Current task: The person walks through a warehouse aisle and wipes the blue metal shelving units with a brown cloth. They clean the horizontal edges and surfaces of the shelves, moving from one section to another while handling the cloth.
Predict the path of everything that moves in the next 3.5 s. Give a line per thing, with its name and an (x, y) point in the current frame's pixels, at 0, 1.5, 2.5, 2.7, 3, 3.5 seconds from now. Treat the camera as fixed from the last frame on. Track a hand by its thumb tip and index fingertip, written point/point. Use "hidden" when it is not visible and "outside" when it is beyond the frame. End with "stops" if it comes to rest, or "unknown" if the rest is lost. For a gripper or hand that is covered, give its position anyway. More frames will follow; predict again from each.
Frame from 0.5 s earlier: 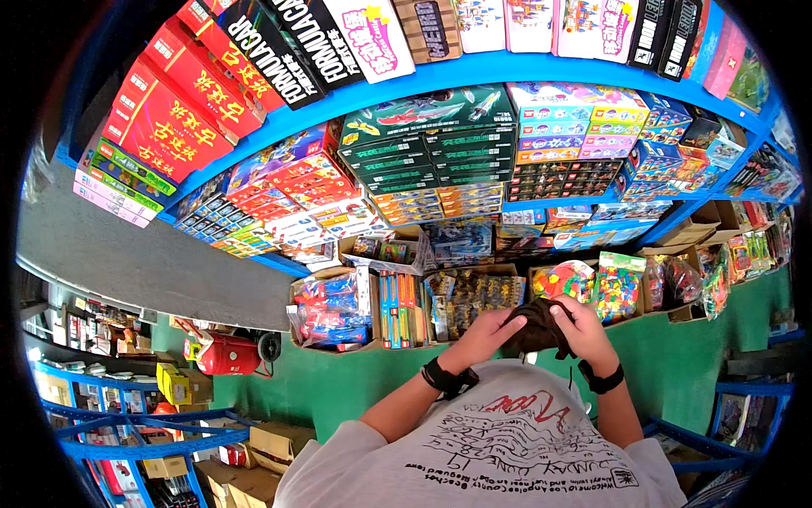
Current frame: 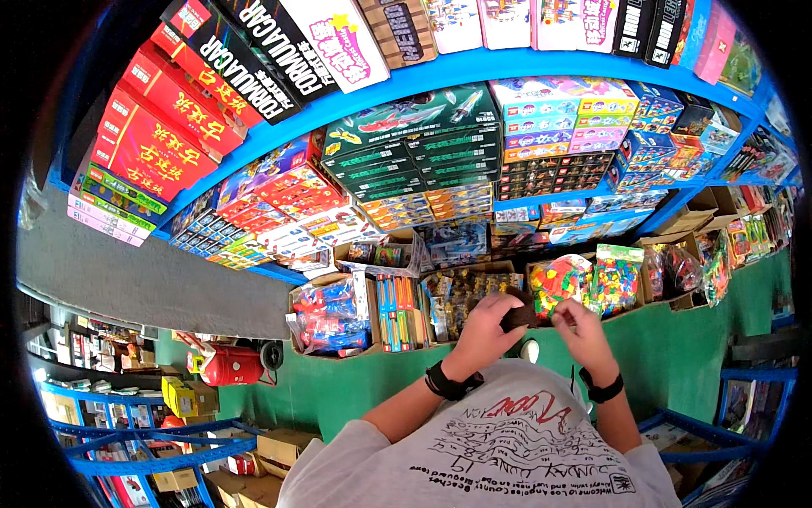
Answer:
brown cloth: (520, 315) (535, 342) (464, 416) (423, 430) (410, 450) (395, 450)
left hand: (524, 322)/(519, 305) (531, 370)/(539, 337) (475, 448)/(455, 449) (452, 459)/(429, 460) (422, 470)/(405, 467) (393, 469)/(381, 450)
right hand: (554, 317)/(555, 307) (545, 324)/(544, 320) (464, 396)/(471, 395) (429, 421)/(433, 419) (410, 431)/(414, 428) (392, 429)/(397, 433)

